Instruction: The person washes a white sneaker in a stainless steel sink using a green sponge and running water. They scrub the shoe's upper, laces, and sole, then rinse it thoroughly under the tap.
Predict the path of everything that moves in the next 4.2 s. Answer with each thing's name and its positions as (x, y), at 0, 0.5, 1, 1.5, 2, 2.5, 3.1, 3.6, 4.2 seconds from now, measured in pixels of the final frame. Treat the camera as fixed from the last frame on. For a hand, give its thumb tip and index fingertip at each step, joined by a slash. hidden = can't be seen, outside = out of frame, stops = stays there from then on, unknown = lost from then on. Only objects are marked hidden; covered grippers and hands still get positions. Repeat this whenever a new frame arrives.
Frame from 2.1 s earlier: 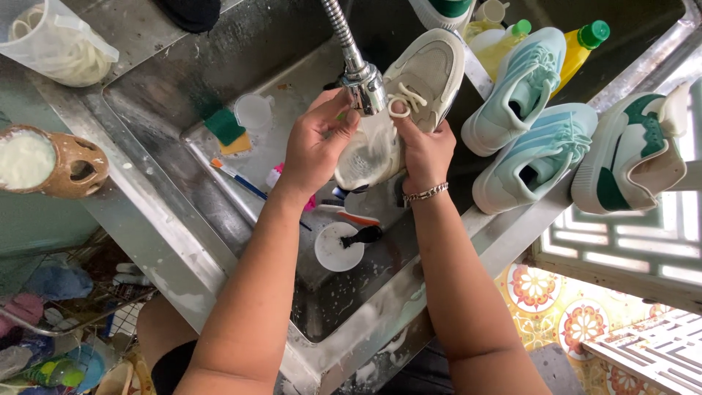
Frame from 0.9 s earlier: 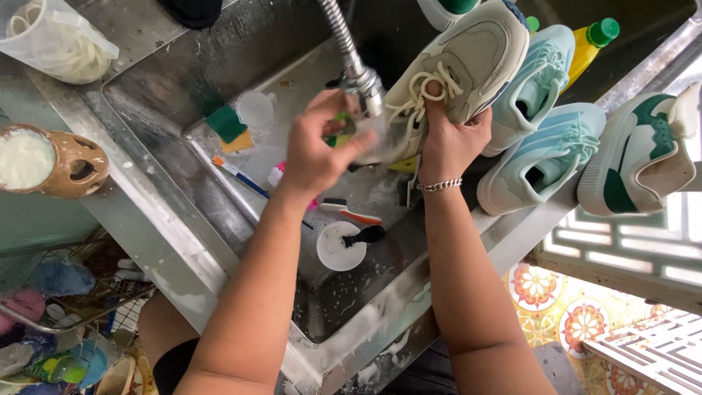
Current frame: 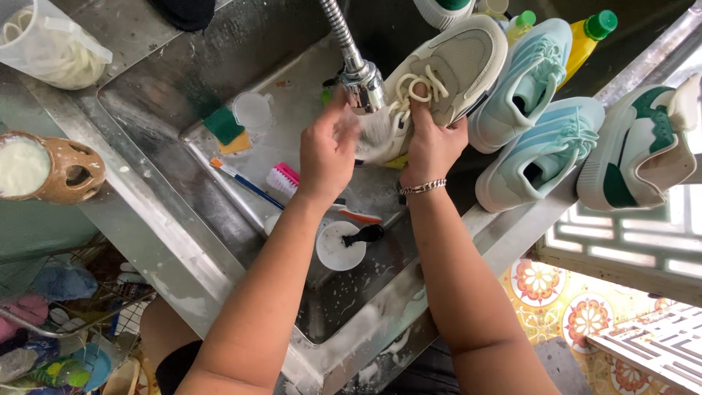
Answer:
white sneaker with blue sole: (426, 90) (424, 89) (422, 90) (424, 93) (425, 91) (460, 89) (408, 147) (397, 139) (378, 188)
chrome flexible faucet sprayer: (363, 87) (369, 83) (371, 86) (363, 90) (359, 90) (340, 99) (341, 97) (372, 83) (370, 79)
left hand: (361, 129)/(360, 86) (363, 134)/(359, 83) (337, 140)/(355, 77) (349, 129)/(345, 69) (345, 131)/(340, 65) (320, 110)/(339, 86) (321, 103)/(337, 88) (364, 117)/(366, 72) (365, 111)/(363, 70)
right hand: (421, 90)/(435, 86) (416, 92)/(432, 87) (412, 91)/(427, 86) (416, 94)/(434, 90) (418, 93)/(432, 90) (452, 91)/(488, 87) (425, 142)/(455, 134) (397, 140)/(408, 125) (378, 178)/(380, 169)

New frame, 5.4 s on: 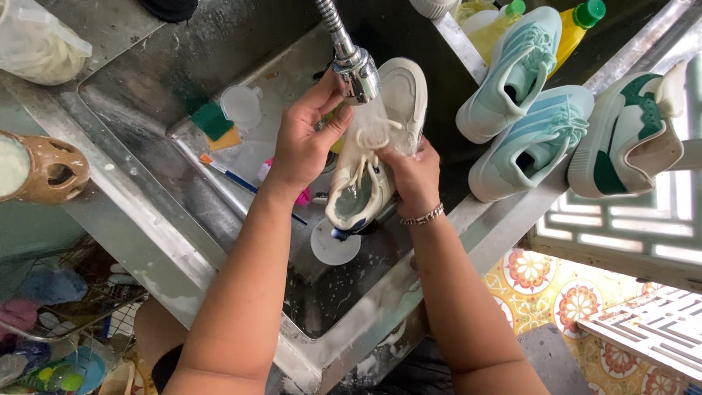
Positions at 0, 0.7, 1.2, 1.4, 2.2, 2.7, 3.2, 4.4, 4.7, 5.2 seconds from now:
white sneaker with blue sole: (378, 148) (376, 144) (381, 125) (380, 121) (395, 94) (384, 102) (358, 151) (353, 151) (355, 145) (406, 94)
right hand: (377, 146)/(383, 131) (375, 142)/(381, 128) (384, 131)/(390, 115) (385, 126)/(390, 109) (391, 91)/(399, 84) (383, 95)/(385, 96) (376, 135)/(359, 139) (380, 118)/(358, 123) (373, 130)/(360, 131) (406, 89)/(427, 80)

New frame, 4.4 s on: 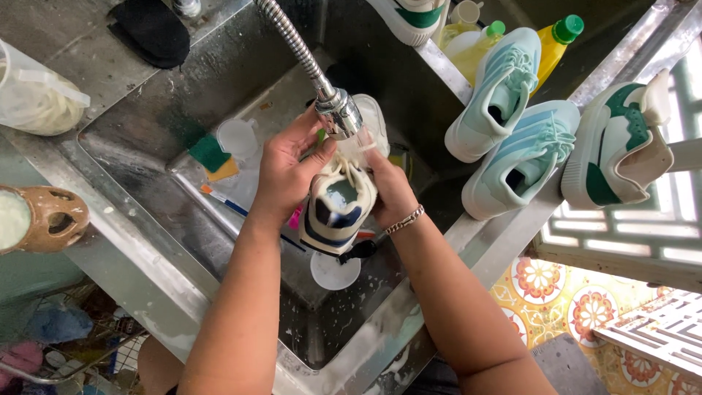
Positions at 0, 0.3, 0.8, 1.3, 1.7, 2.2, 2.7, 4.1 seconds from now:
white sneaker with blue sole: (344, 178) (346, 171) (390, 121) (404, 117) (378, 146) (293, 257) (321, 270) (338, 214)
chrome flexible faucet sprayer: (339, 114) (339, 114) (333, 117) (335, 109) (290, 120) stops
left hand: (337, 144)/(329, 98) (336, 145)/(329, 98) (326, 145)/(327, 104) (346, 169)/(316, 96) (339, 158)/(317, 127) (298, 182)/(295, 163) (272, 233)/(250, 215) (256, 261)/(250, 240)
right hand: (368, 145)/(348, 150) (362, 156)/(351, 157) (389, 118)/(409, 106) (398, 121)/(444, 112) (376, 161)/(424, 155) (320, 296)/(311, 311) (395, 337)/(357, 282) (381, 220)/(336, 209)

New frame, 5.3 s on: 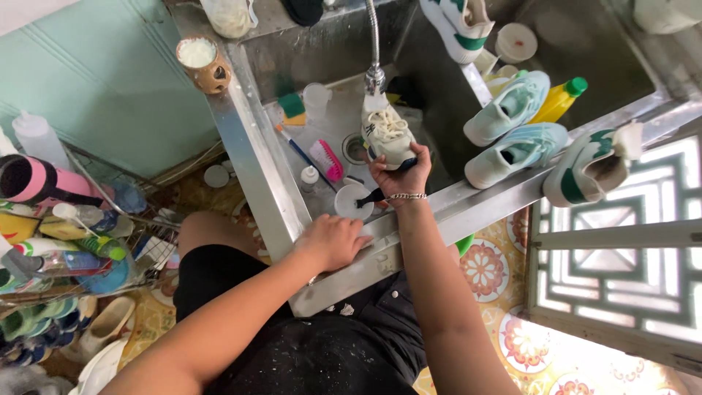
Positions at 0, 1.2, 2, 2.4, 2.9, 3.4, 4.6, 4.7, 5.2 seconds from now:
white sneaker with blue sole: (387, 133) (366, 173) (376, 131) (379, 127) (376, 131) (375, 132) (354, 164) (355, 161) (408, 163)
left hand: (369, 239)/(354, 231) (342, 156)/(343, 137) (312, 124)/(320, 152) (329, 131)/(330, 135) (314, 124)/(316, 156) (306, 125)/(313, 161) (337, 149)/(340, 138) (340, 151)/(344, 137) (349, 157)/(347, 126)
right hand: (414, 143)/(386, 132) (356, 231)/(381, 179) (403, 149)/(375, 141) (403, 145)/(381, 135) (401, 146)/(375, 137) (398, 147)/(374, 139) (352, 211)/(369, 164) (353, 207)/(368, 161) (422, 207)/(427, 191)

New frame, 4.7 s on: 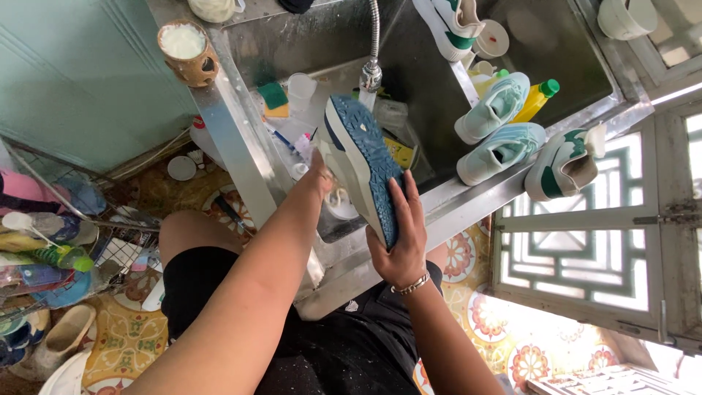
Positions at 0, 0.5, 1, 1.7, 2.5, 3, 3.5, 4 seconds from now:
white sneaker with blue sole: (360, 168) (419, 172) (395, 158) (377, 120) (362, 92) (361, 96) (365, 100) (364, 104)
left hand: (334, 152)/(336, 137) (347, 160)/(342, 127) (351, 137)/(345, 156) (305, 141)/(293, 139) (306, 141)/(293, 145) (305, 138)/(291, 143) stops
right hand: (376, 226)/(393, 180) (437, 217)/(439, 199) (426, 177)/(403, 168) (400, 132)/(378, 130) (384, 103)/(361, 104) (383, 106)/(361, 108) (385, 109)/(363, 111) (383, 113)/(362, 113)

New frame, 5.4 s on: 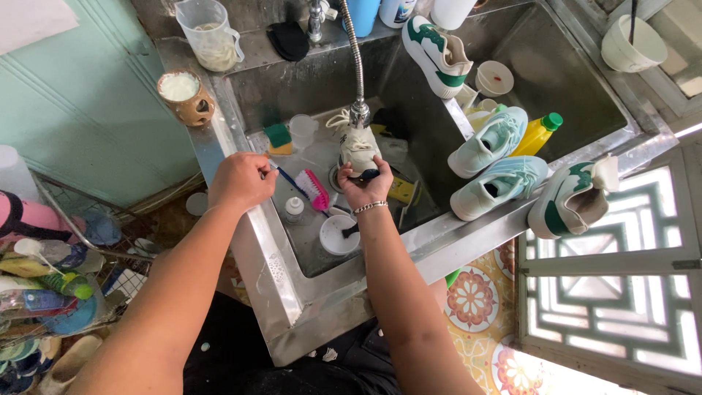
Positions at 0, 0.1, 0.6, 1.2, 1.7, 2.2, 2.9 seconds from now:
white sneaker with blue sole: (359, 146) (361, 147) (363, 156) (369, 175) (387, 213) (367, 234) (339, 246)
left hand: (275, 173)/(264, 177) (275, 174)/(265, 177) (274, 173)/(265, 176) (274, 175)/(265, 178) (310, 226)/(310, 218) (336, 206)/(341, 194) (319, 180)/(353, 181)
right hand: (376, 156)/(354, 155) (379, 159)/(358, 156) (382, 169)/(363, 166) (391, 191)/(371, 186) (413, 249)/(400, 237) (390, 291)/(390, 268) (342, 322)/(360, 274)

